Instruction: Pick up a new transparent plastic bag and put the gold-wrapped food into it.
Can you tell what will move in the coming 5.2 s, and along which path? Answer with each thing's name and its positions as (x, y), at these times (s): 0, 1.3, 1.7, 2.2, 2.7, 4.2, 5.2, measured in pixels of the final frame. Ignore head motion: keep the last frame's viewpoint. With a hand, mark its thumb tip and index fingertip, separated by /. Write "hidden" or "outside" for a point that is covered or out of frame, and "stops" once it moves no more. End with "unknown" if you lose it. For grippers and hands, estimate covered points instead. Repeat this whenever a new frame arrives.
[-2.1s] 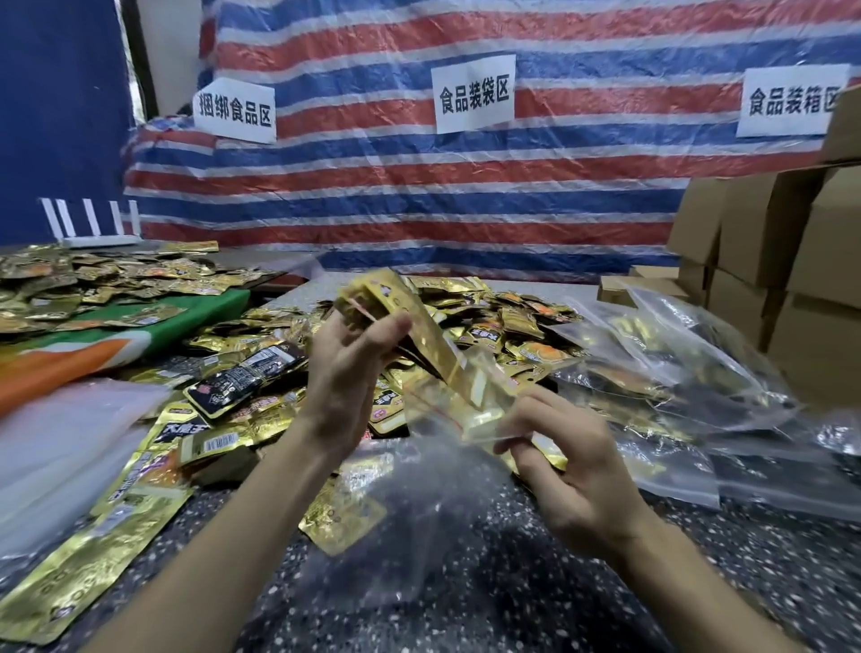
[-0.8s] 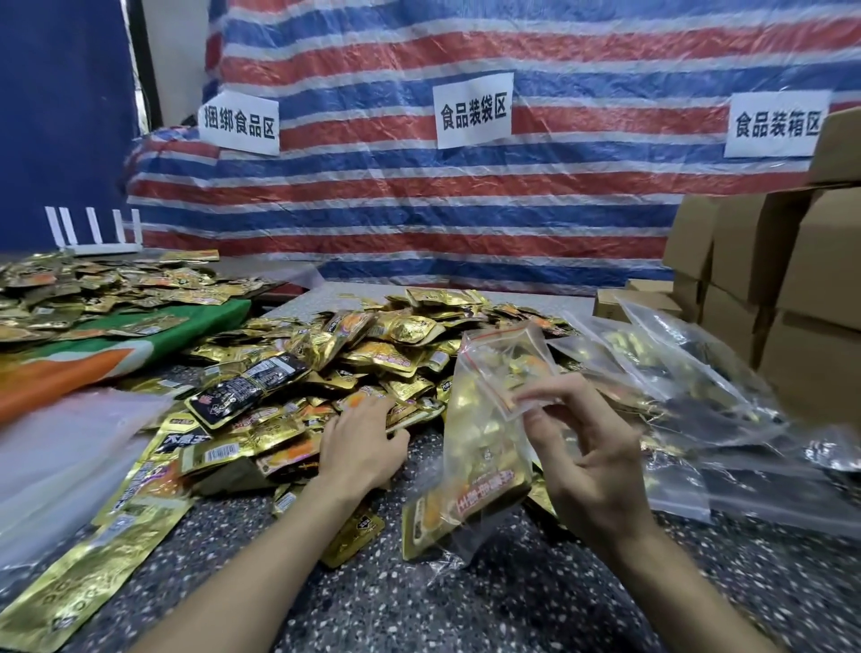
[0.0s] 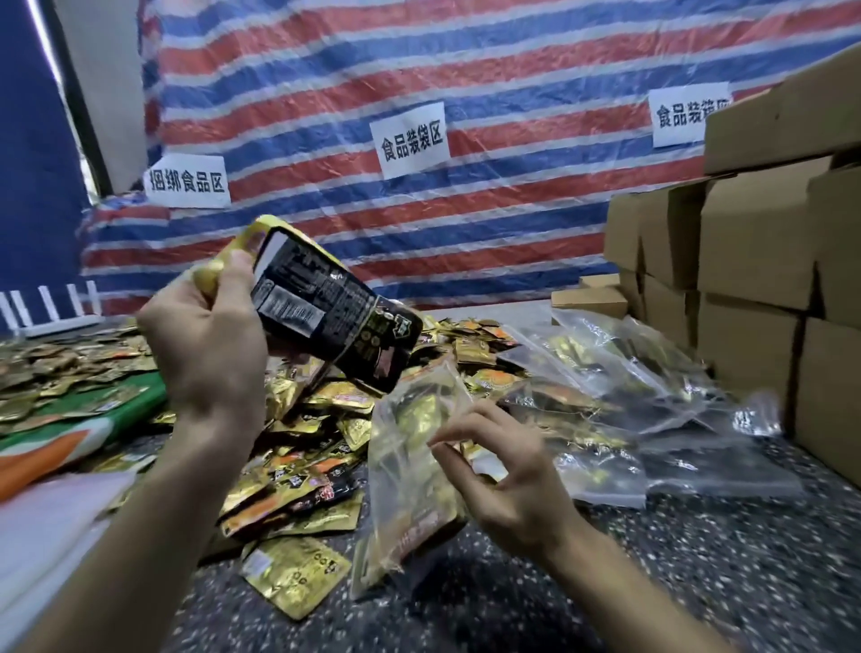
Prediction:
transparent zip bag: (410, 478) (367, 496) (312, 486) (321, 557) (352, 564) (293, 593) (312, 582)
bundle of gold food packets: (410, 532) (359, 548) (329, 539) (340, 636) (351, 628) outside (324, 647)
bundle of black and gold food packets: (320, 303) (366, 524) (308, 528) (290, 617) (336, 605) (255, 638) (279, 633)
left hand: (243, 244)/(259, 297) (352, 444)/(349, 448) (257, 419)/(270, 422) (237, 398)/(234, 356) (263, 399)/(255, 374) (257, 414)/(269, 436) (271, 407)/(281, 429)
right hand: (437, 443)/(432, 444) (410, 466)/(425, 440) (421, 442)/(422, 442) (454, 396)/(449, 374) (485, 392)/(468, 371) (275, 400)/(282, 407) (340, 411)/(351, 415)

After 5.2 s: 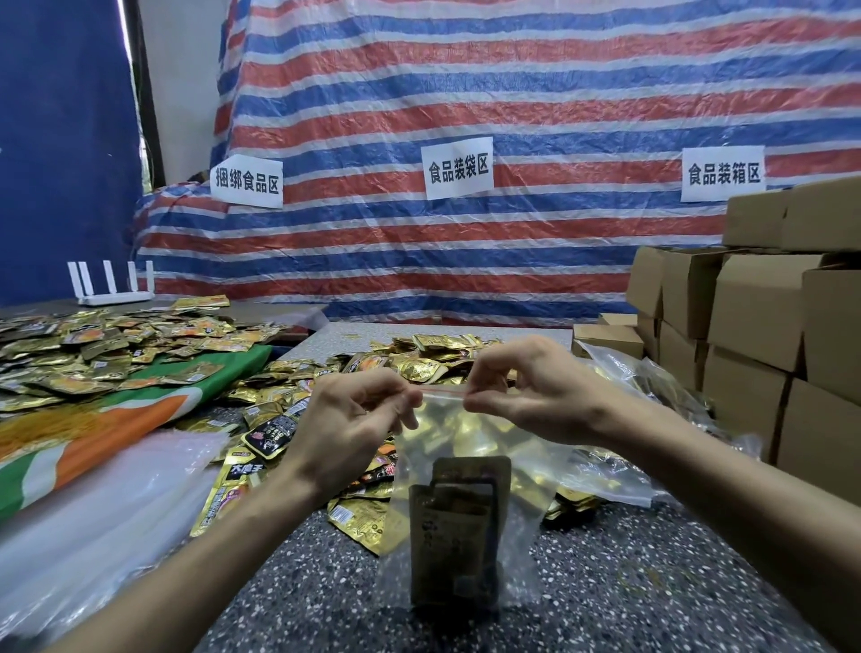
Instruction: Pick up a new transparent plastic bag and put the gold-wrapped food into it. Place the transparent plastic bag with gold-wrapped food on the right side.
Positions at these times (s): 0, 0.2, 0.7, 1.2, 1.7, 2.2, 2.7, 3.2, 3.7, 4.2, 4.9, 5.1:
transparent zip bag: (464, 498) (465, 497) (472, 494) (480, 494) (482, 496) (494, 496) (599, 272) (629, 387) (626, 381) stops
bundle of gold food packets: (449, 548) (451, 546) (449, 544) (456, 541) (458, 541) (475, 530) (569, 300) hidden hidden hidden hidden hidden
bundle of black and gold food packets: (474, 509) (478, 510) (479, 508) (487, 508) (491, 507) (512, 506) (591, 312) hidden hidden hidden hidden hidden
transparent zip bag: hidden hidden hidden hidden hidden hidden hidden hidden hidden hidden (192, 447) (316, 398)
left hand: (411, 395)/(419, 410) (416, 394)/(424, 408) (399, 392)/(411, 406) (400, 390)/(417, 399) (400, 390)/(416, 395) (483, 378)/(490, 391) (530, 390)/(530, 355) (538, 424)/(549, 409) (448, 446)/(453, 429) (200, 482)/(180, 459) (198, 430)/(194, 420) (343, 427)/(344, 404)
right hand: (460, 403)/(468, 407) (474, 406)/(479, 409) (537, 408)/(542, 416) (561, 413)/(566, 419) (567, 416)/(584, 422) (531, 504)/(515, 479) (619, 276)/(621, 282) (600, 364)/(619, 357) (478, 428)/(476, 423) (474, 465)/(470, 459) (470, 474)/(464, 467) (468, 461)/(463, 456)

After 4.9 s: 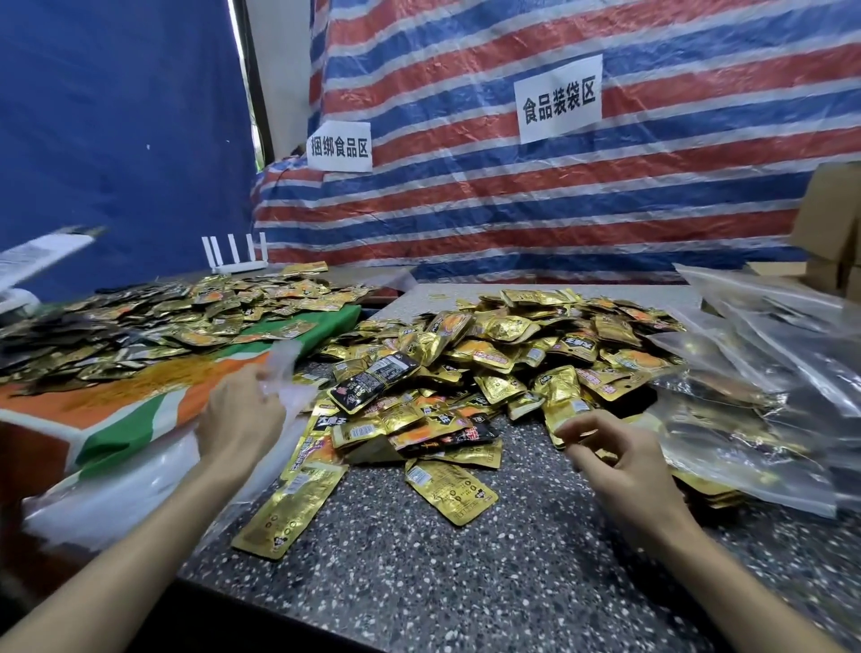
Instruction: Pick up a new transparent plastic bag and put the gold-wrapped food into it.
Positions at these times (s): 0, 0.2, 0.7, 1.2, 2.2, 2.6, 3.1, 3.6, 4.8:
transparent zip bag: (276, 397) (386, 352) (546, 421) (543, 447) (617, 454) (648, 461) (634, 449) (608, 456) (628, 420)
bundle of gold and orange food packets: (562, 401) (562, 401) (562, 401) (562, 401) (562, 401) (570, 400) (542, 379) (554, 295) (623, 456)
left hand: (280, 381)/(277, 372) (415, 385)/(416, 360) (599, 465)/(592, 439) (526, 404)/(527, 435) (537, 412)/(535, 426) (580, 442)/(586, 401) (519, 356)/(528, 356) (494, 229)/(509, 245) (571, 305)/(568, 308)
right hand: (564, 448)/(556, 439) (562, 432)/(555, 426) (588, 400)/(574, 407) (581, 420)/(577, 440) (708, 419)/(714, 425) (736, 422)/(744, 435) (710, 424)/(709, 431) (681, 440)/(674, 445) (679, 391)/(673, 380)

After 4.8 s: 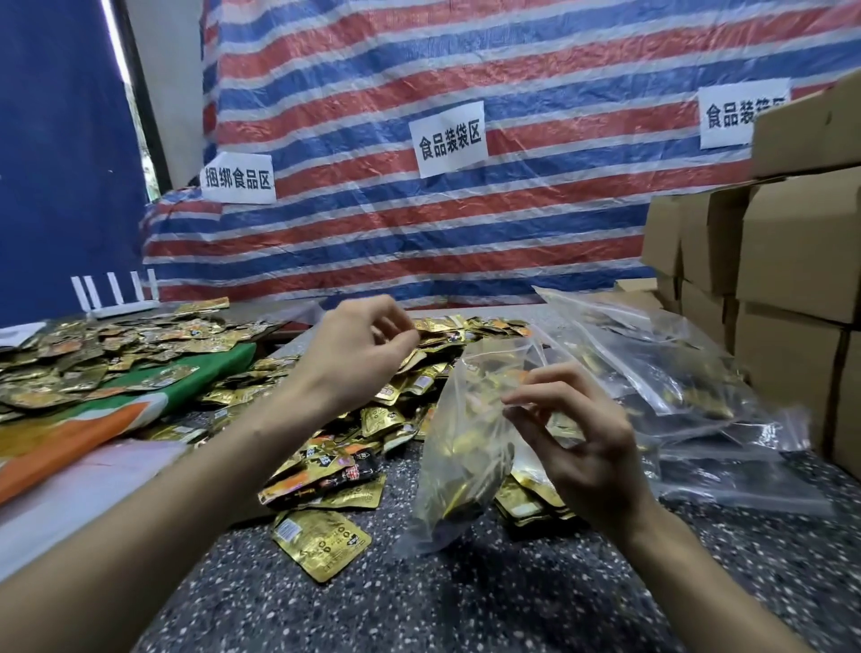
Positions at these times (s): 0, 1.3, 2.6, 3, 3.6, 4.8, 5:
transparent zip bag: (468, 444) (469, 449) (462, 463) (457, 470) (440, 460) (389, 525) (370, 528)
bundle of gold and orange food packets: (461, 482) (460, 486) (458, 489) (452, 496) (435, 505) (372, 602) (353, 609)
bundle of gold and orange food packets: hidden (369, 387) (471, 355) (477, 442) (432, 492) (335, 571) (319, 576)
left hand: (415, 333)/(413, 336) (395, 386)/(383, 380) (480, 314)/(464, 322) (518, 365)/(482, 396) (419, 429)/(396, 433) (288, 375)/(286, 349) (296, 374)/(290, 350)
right hand: (510, 409)/(505, 399) (502, 420)/(498, 418) (497, 422)/(503, 416) (497, 421)/(501, 414) (500, 440)/(497, 412) (502, 377)/(473, 355) (375, 389)/(386, 342)

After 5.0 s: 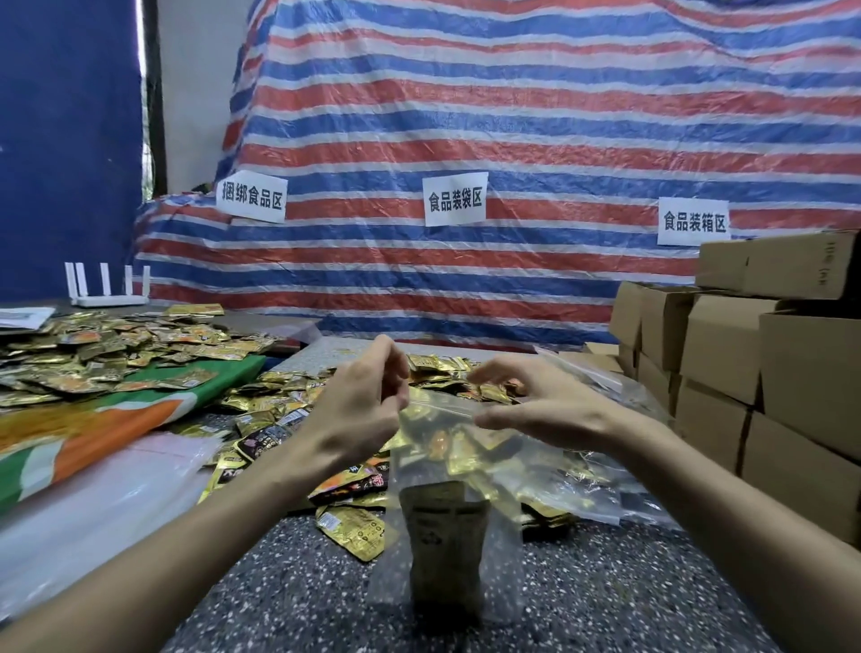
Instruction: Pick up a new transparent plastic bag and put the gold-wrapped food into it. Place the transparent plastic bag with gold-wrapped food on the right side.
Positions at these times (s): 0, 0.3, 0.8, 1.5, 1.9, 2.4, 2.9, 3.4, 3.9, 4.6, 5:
transparent zip bag: (451, 505) (450, 513) (449, 514) (453, 505) (461, 498) (471, 496) (534, 489) (605, 239) (580, 401) stops
bundle of gold and orange food packets: (447, 552) (447, 556) (443, 558) (448, 552) (452, 542) (459, 518) (519, 495) (589, 264) hidden hidden hidden
bundle of gold and orange food packets: (436, 525) (441, 532) (441, 536) (445, 529) (447, 518) (459, 498) (516, 480) (591, 253) hidden hidden hidden
left hand: (399, 396)/(409, 381) (406, 398)/(410, 383) (410, 407)/(410, 420) (397, 400)/(408, 409) (397, 399)/(409, 406) (417, 408)/(430, 414) (494, 405)/(504, 403) (517, 389)/(523, 375) (483, 404)/(492, 398) (326, 474)/(329, 461) (149, 497)/(151, 502)
right hand: (463, 414)/(459, 382) (416, 406)/(416, 406) (417, 413)/(418, 415) (497, 428)/(500, 432) (549, 436)/(555, 444) (553, 488)/(560, 465) (555, 495)/(532, 451) (624, 271)/(619, 265) (582, 349)/(592, 355) (426, 485)/(423, 475) (440, 484)/(435, 477)

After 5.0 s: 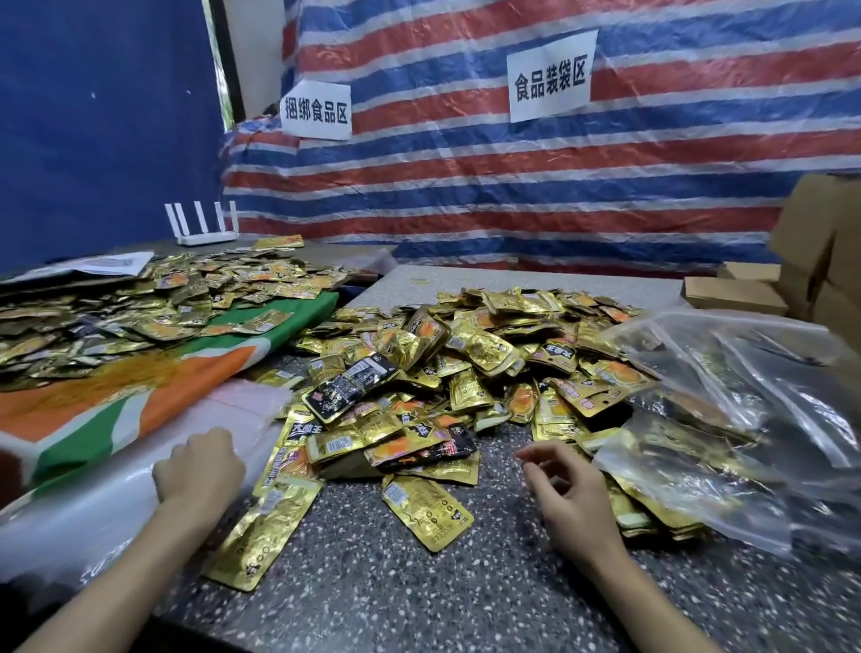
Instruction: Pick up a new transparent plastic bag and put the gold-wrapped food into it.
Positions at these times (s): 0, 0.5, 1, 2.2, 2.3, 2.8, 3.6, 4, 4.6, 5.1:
transparent zip bag: hidden (191, 469) (218, 446) (472, 432) (464, 444) (501, 411) (552, 389) (542, 403) (517, 393) (529, 366)
bundle of gold and orange food packets: (484, 347) (484, 347) (484, 347) (484, 347) (484, 347) (484, 347) (481, 343) (468, 312) (517, 303) (527, 373)
left hand: (219, 457)/(221, 462) (233, 446)/(223, 442) (244, 404)/(245, 399) (535, 490)/(516, 460) (524, 478)/(513, 461) (459, 442)/(465, 436) (495, 376)/(489, 350) (454, 290)/(458, 293) (489, 248)/(493, 247) (546, 300)/(535, 292)
right hand: (524, 467)/(518, 462) (526, 461)/(523, 458) (530, 458)/(525, 452) (509, 481)/(521, 470) (513, 491)/(525, 461) (548, 473)/(513, 436) (588, 351)/(583, 365) (563, 376)/(558, 380) (537, 381)/(539, 383) (556, 348)/(559, 346)

